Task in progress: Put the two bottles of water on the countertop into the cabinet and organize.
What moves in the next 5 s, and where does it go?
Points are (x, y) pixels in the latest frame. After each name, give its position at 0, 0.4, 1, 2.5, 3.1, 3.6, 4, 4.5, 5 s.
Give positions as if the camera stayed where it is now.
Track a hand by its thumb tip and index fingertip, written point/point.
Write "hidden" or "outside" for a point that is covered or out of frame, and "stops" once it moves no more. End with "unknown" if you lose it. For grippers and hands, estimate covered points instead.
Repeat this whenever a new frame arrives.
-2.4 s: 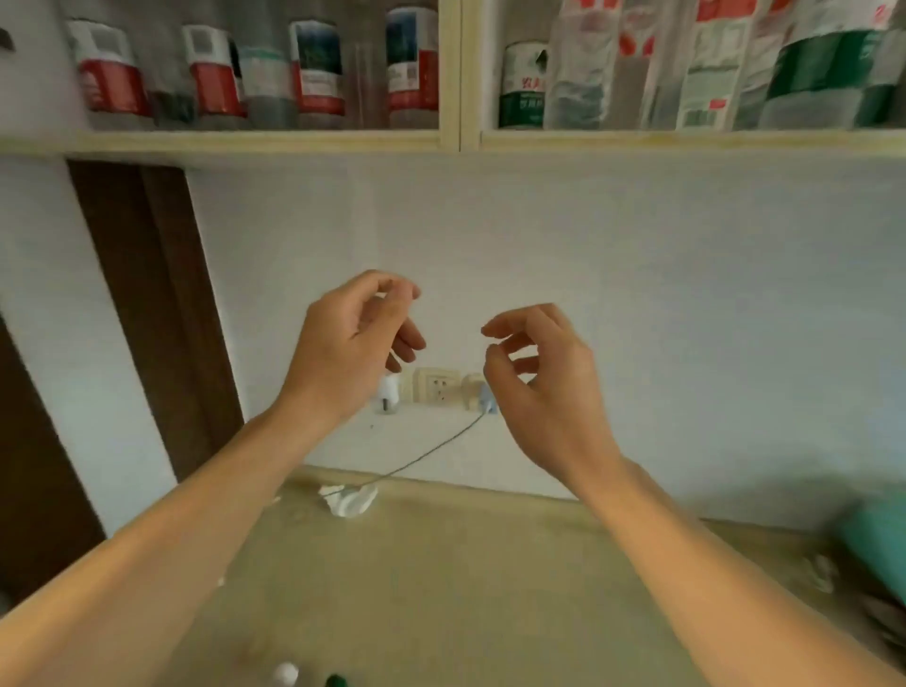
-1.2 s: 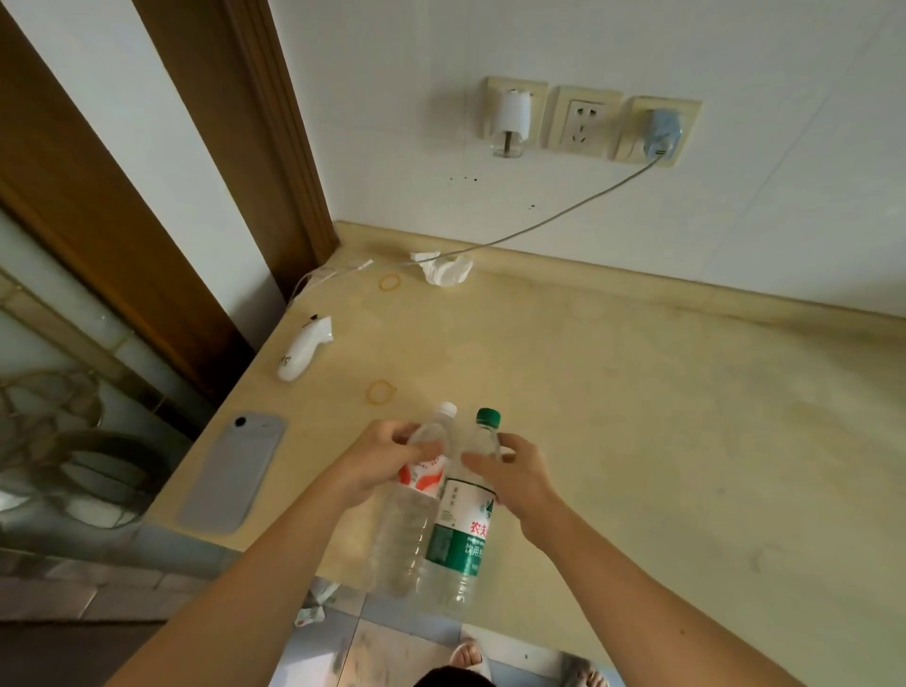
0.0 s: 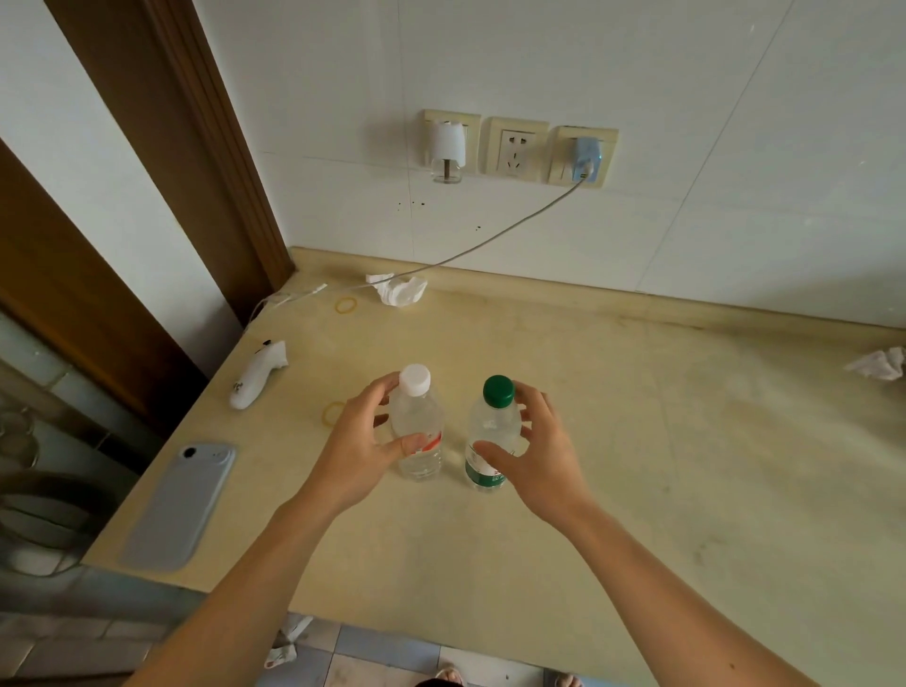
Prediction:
white-capped water bottle with red and white label: (416, 425) (418, 426) (446, 398) hidden hidden hidden hidden hidden hidden
green-capped water bottle with green and white label: (491, 433) (492, 432) (538, 415) hidden hidden hidden hidden hidden hidden
left hand: (433, 433)/(410, 373) (434, 467)/(405, 416) (466, 439)/(442, 400) unknown
right hand: (475, 445)/(500, 387) (469, 481)/(497, 431) (504, 455)/(528, 424) unknown

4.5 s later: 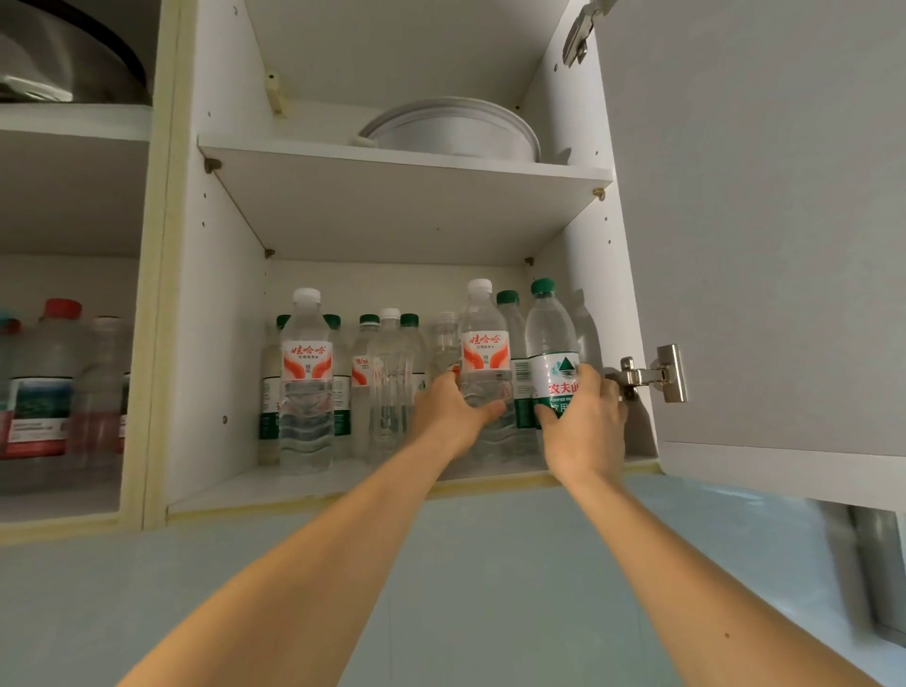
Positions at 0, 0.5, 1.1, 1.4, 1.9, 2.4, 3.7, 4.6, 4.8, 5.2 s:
white-capped water bottle with red and white label: (486, 373) (487, 364) (487, 364) (487, 364) (487, 364) (487, 364) (468, 345) (418, 373) (395, 375) (387, 377)
white-capped water bottle with red and white label: (306, 380) (309, 373) (300, 377) (304, 380) (286, 385) (268, 387) stops
clear unlabeled bottle with white cap: (389, 382) (389, 382) (375, 386) (349, 386) (335, 386) (318, 386) stops
small clear bottle with red and orange barcode label: (444, 354) (444, 354) (444, 354) (444, 354) (444, 354) (444, 354) (444, 354) (444, 354) (444, 354) (440, 385)
left hand: (504, 397)/(480, 378) (350, 373)/(295, 310) (332, 412)/(285, 338) (323, 400)/(301, 287) (297, 396)/(305, 317) (279, 381)/(273, 322) (360, 331)/(339, 299) (439, 391)/(407, 327) (418, 396)/(378, 303) (403, 401)/(380, 299)
right hand: (542, 406)/(579, 366) (410, 375)/(419, 336) (371, 404)/(381, 392) (344, 409)/(349, 394) (330, 414)/(333, 396) (314, 414)/(327, 400) (439, 344)/(434, 317) (443, 410)/(440, 374) (467, 394)/(469, 351) (444, 409)/(466, 373)

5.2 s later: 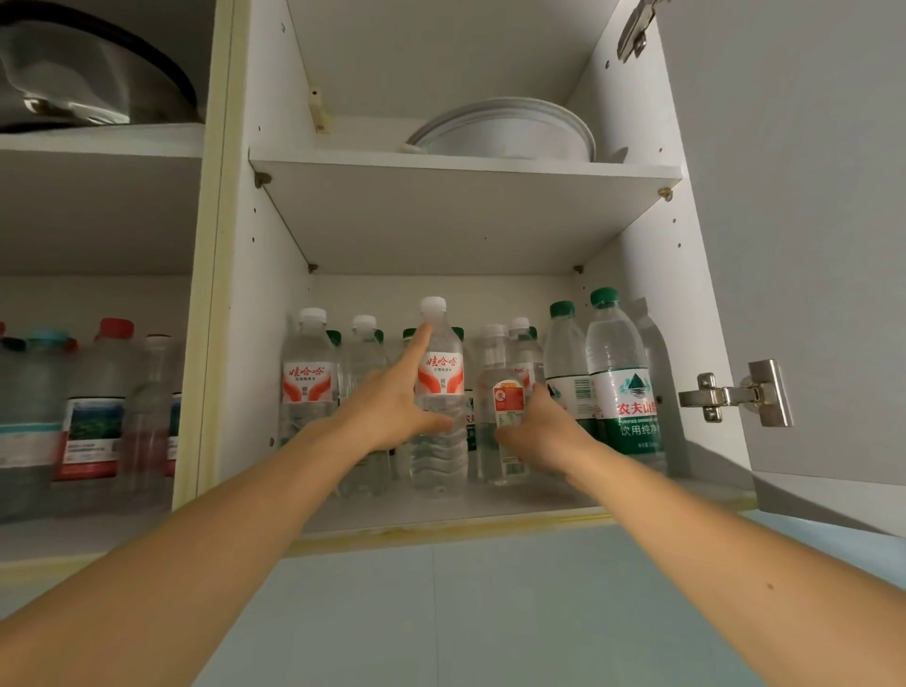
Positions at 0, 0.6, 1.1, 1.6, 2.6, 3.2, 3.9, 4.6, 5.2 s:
white-capped water bottle with red and white label: (437, 397) (437, 401) (417, 402) (413, 402) (426, 396) stops
small clear bottle with red and orange barcode label: (501, 407) (493, 409) (477, 410) (463, 410) stops
green-capped water bottle with green and white label: (568, 380) (568, 380) (568, 380) (568, 380) (568, 380) (577, 392) stops
left hand: (455, 423)/(429, 314) (459, 404)/(460, 326) (432, 413)/(440, 334) (425, 414)/(435, 334) (548, 367)/(522, 318) (598, 415)/(567, 375) (607, 441)/(570, 375) (599, 435)/(577, 380) (598, 431)/(579, 392)
right hand: (498, 431)/(518, 391) (474, 429)/(472, 410) (466, 433)/(464, 410) (450, 434)/(451, 429) (597, 412)/(619, 333) (635, 416)/(614, 319) (623, 455)/(611, 336) (631, 458)/(607, 343) (630, 427)/(606, 333)

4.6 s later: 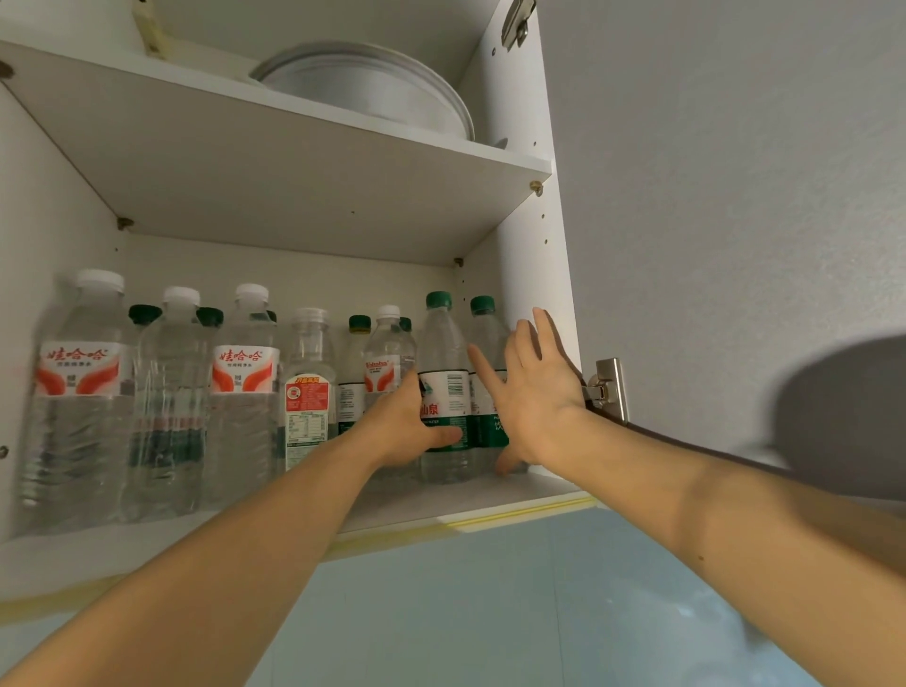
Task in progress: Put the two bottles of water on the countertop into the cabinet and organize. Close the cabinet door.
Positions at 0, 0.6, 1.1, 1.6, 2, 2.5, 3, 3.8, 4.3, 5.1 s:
green-capped water bottle with green and white label: (488, 385) (482, 384) (487, 370) (490, 367) (489, 365) (488, 367) (489, 370) (489, 385) (489, 385) hidden
white-capped water bottle with red and white label: (386, 375) (386, 375) (386, 375) (392, 398) (374, 394) (387, 393) (389, 393) (381, 389) (381, 389) hidden
grey cabinet door: (736, 255) (736, 255) (736, 255) (736, 255) (736, 255) (736, 255) (736, 255) (736, 255) outside hidden
left hand: (459, 434)/(443, 375) (458, 429)/(444, 387) (391, 278)/(388, 262) (411, 318)/(400, 298) (389, 308)/(389, 302) (397, 308)/(396, 298) (400, 303)/(395, 301) (688, 299)/(657, 288) outside unknown
right hand: (491, 457)/(474, 337) (491, 425)/(474, 326) (437, 436)/(450, 347) (446, 435)/(454, 347) (449, 433)/(460, 347) (444, 438)/(466, 350) (450, 437)/(472, 374) outside unknown

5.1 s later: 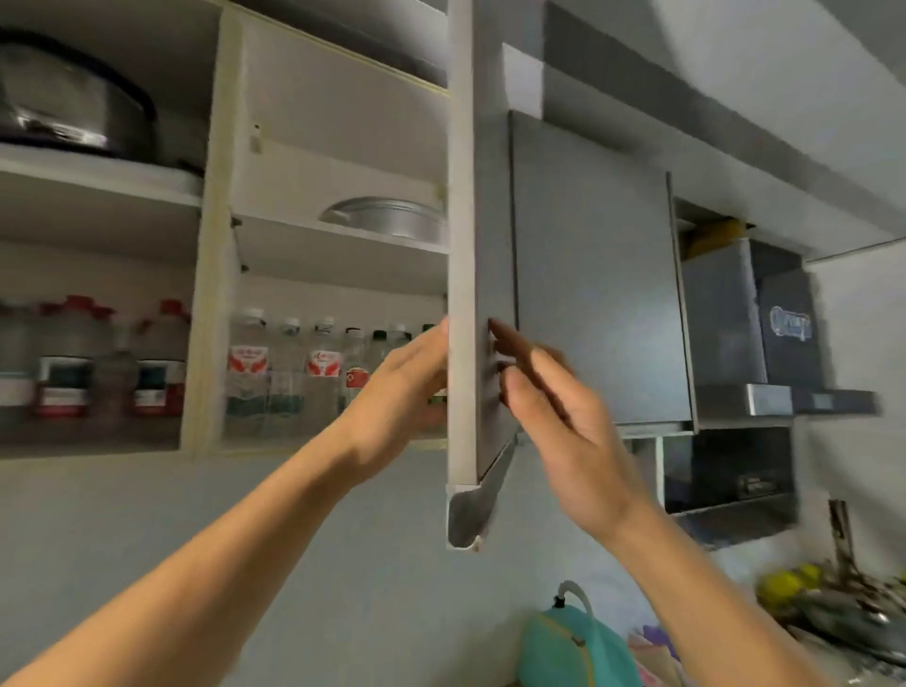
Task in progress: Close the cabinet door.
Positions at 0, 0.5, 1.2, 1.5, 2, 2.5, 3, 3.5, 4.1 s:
grey cabinet door: (481, 255) (289, 251) (281, 317) (94, 235) stops
left hand: (460, 333)/(496, 346) (241, 346)/(231, 302) (238, 375)/(205, 323) (198, 379)/(174, 327) outside unknown
right hand: (505, 374)/(484, 335) (267, 426)/(290, 364) (269, 438)/(279, 396) (207, 431)/(225, 395) outside unknown

